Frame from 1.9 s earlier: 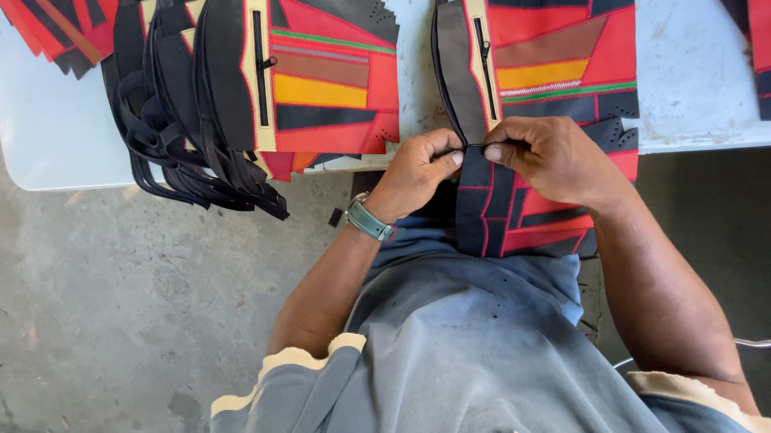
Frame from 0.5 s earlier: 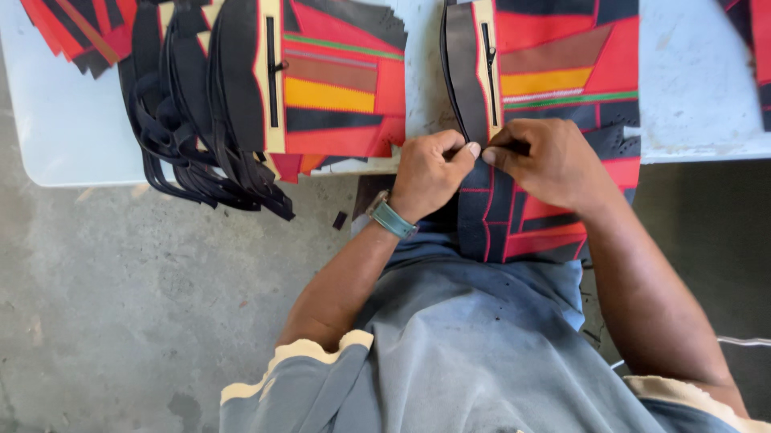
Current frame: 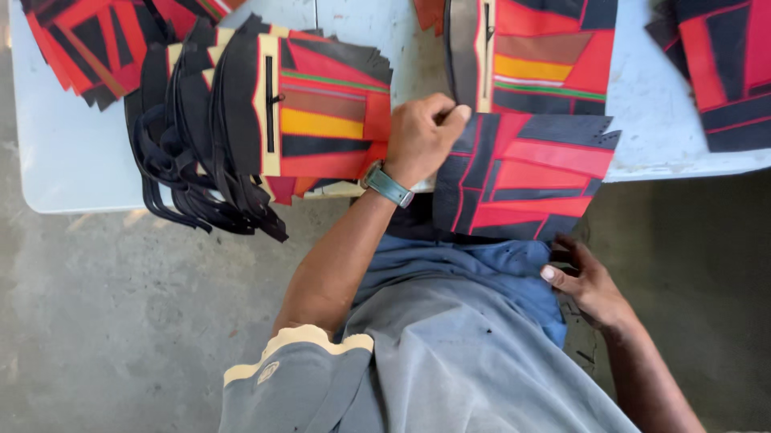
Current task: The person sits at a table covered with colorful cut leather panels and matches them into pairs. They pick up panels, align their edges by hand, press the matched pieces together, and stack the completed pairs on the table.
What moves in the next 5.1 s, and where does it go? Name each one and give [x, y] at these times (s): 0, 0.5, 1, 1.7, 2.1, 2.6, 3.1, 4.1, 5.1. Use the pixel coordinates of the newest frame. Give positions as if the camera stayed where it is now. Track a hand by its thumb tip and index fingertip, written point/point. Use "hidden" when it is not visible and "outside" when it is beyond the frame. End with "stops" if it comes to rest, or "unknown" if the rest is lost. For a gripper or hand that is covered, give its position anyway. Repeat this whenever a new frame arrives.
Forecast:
patchwork leather panel with zipper and yellow stripe: [532, 51] [526, 45] [515, 53] [518, 50] [517, 43] [513, 52] [512, 53] [509, 60] [514, 54]
red and black patchwork leather panel: [524, 176] [534, 171] [532, 152] [535, 148] [527, 138] [521, 147] [521, 149] [512, 156] [517, 152]
left hand: [468, 110]/[455, 123] [451, 107]/[445, 122] [430, 147]/[443, 143] [435, 129]/[447, 138] [436, 119]/[443, 129] [431, 163]/[440, 149] [419, 137]/[436, 149] [424, 185]/[429, 169] [433, 196]/[437, 186]
right hand: [554, 268]/[557, 246] [505, 236]/[488, 228] [510, 219]/[500, 231] [503, 217]/[494, 229] [518, 207]/[508, 225] [503, 213]/[495, 235] [500, 216]/[491, 239] [489, 219]/[478, 233] [488, 212]/[479, 225]

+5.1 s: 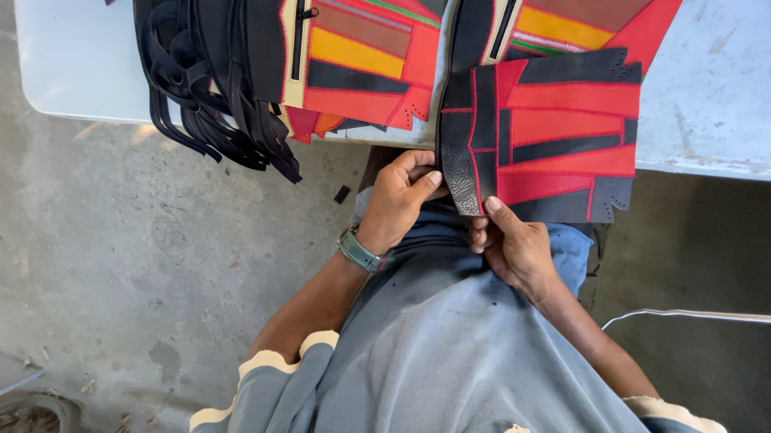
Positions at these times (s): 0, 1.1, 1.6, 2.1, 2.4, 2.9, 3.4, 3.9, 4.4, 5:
patchwork leather panel with zipper and yellow stripe: [564, 17] [571, 10] [572, 3] [574, 2] [572, 0] [581, 5] [582, 10] [571, 22] outside [579, 36]
red and black patchwork leather panel: [540, 137] [547, 132] [551, 125] [552, 123] [549, 124] [561, 141] [558, 158] [553, 171] [499, 136] [443, 100]
left hand: [437, 173]/[444, 162] [441, 179]/[448, 190] [454, 211]/[455, 199] [461, 199]/[451, 184] [442, 190]/[457, 201] [476, 207]/[479, 220] [470, 184]/[475, 196] [467, 136]/[461, 153] [451, 33]/[452, 46] [481, 16]/[478, 5]
right hand: [494, 199]/[481, 212] [483, 195]/[478, 204] [493, 189]/[489, 196] [487, 185]/[481, 199] [490, 187]/[484, 196] [513, 212]/[505, 221] [515, 226]/[508, 237] [512, 239]/[505, 254] [482, 299]/[466, 234] outside

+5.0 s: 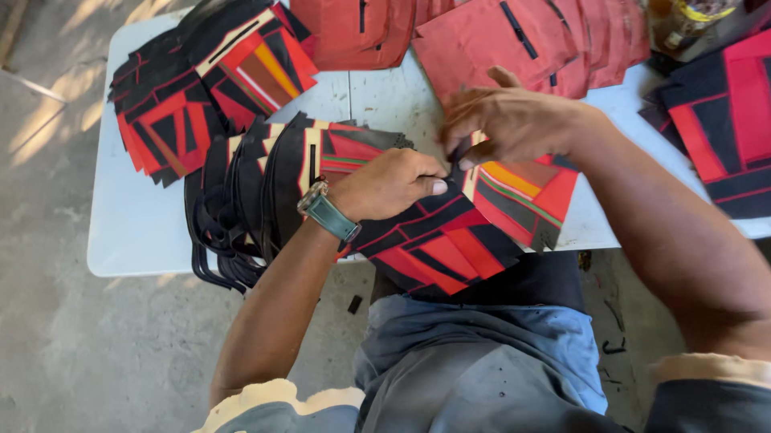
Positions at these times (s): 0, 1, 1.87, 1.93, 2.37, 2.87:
patchwork leather panel with zipper and yellow stripe: [518, 186] [555, 185] [454, 207] [436, 206] [448, 209] [213, 60]
red and black patchwork leather panel: [434, 241] [445, 226] [366, 159] [348, 168] [352, 196] [92, 121]
left hand: [446, 188]/[442, 179] [437, 121]/[450, 100] [325, 229]/[302, 200] [312, 223]/[284, 189] [288, 243]/[271, 199] [26, 139]/outside
right hand: [471, 169]/[449, 154] [514, 137]/[516, 59] [595, 166]/[609, 113] [544, 202]/[553, 138] [544, 225]/[497, 194] [304, 60]/[299, 7]

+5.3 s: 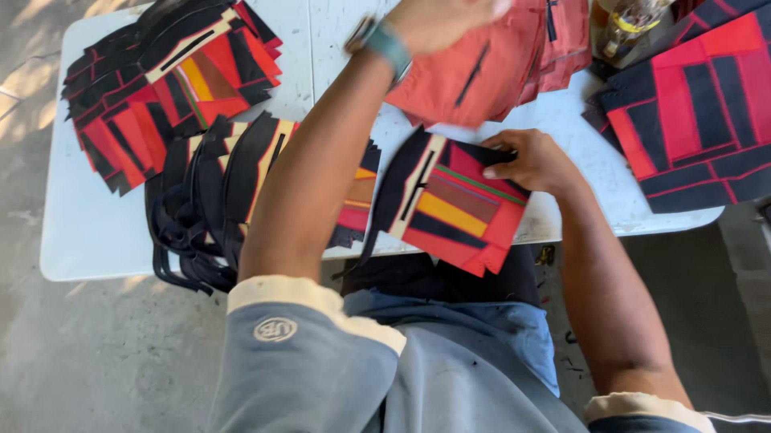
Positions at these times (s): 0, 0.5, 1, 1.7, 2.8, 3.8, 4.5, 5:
patchwork leather panel with zipper and yellow stripe: [455, 202] [496, 217] [506, 190] [510, 180] [521, 172] [527, 175] [530, 181] [528, 183]
patchwork leather panel with orange stripe: hidden hidden [413, 67] [560, 250] [571, 298] [566, 311] stops
left hand: [498, 19]/outside [466, 158]/[448, 120] [401, 66]/[399, 46] [437, 274]/[433, 270] [467, 239]/[469, 247] [474, 251]/[478, 252] [481, 260]/[485, 261] [483, 260]/[485, 266]
right hand: [485, 177]/[482, 148] [525, 183]/[515, 159] [499, 218]/[510, 174] [538, 296]/[522, 295] [560, 349]/[545, 352] [551, 365]/[542, 372] [565, 374]/[554, 374] [562, 365]/[549, 361]

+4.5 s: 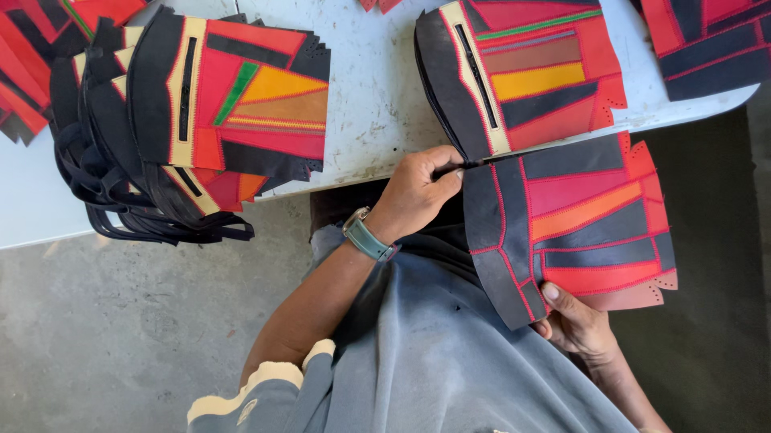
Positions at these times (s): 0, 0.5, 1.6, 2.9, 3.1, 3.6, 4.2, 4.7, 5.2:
patchwork leather panel with zipper and yellow stripe: [523, 67] [520, 72] [513, 71] [490, 83] [490, 85] [486, 87] [473, 13] [455, 34] [450, 39]
patchwork leather panel with orange stripe: [566, 226] [564, 223] [561, 212] [544, 205] [544, 201] [537, 204] [486, 138] [474, 140] [465, 149]
left hand: [462, 174]/[467, 176] [465, 174]/[468, 182] [450, 177]/[451, 185] [434, 189]/[444, 187] [434, 198]/[441, 198] [421, 184]/[438, 186] [390, 86]/[384, 106] [374, 142]/[385, 129] [375, 130]/[378, 140]
right hand: [555, 287]/[543, 287] [552, 279]/[538, 275] [544, 269]/[537, 282] [541, 265]/[536, 285] [541, 260]/[535, 276] [539, 262]/[531, 279] [480, 200]/[472, 218] [479, 201]/[472, 212] [464, 215]/[455, 221]

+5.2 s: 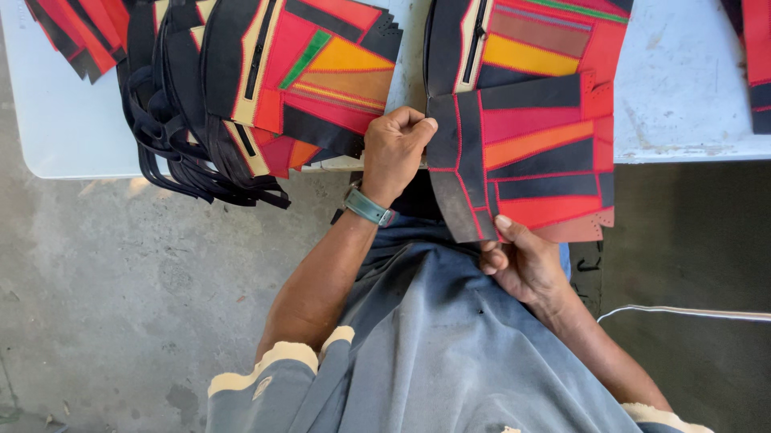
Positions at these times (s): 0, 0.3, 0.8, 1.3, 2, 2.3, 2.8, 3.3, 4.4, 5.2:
left hand: [433, 120]/[432, 131] [423, 126]/[435, 119] [417, 137]/[434, 131] [430, 124]/[434, 134] [428, 161]/[434, 145] [421, 161]/[430, 154] [416, 186]/[424, 171] [418, 195]/[424, 181] [407, 202]/[420, 211] [425, 236]/[423, 211]
right hand: [507, 220]/[496, 225] [528, 213]/[516, 222] [526, 215]/[516, 224] [520, 216]/[509, 226] [517, 211]/[507, 211] [505, 212]/[494, 213] [492, 211]/[479, 215] [489, 213]/[476, 217] [480, 202]/[467, 209] [472, 203]/[467, 210]

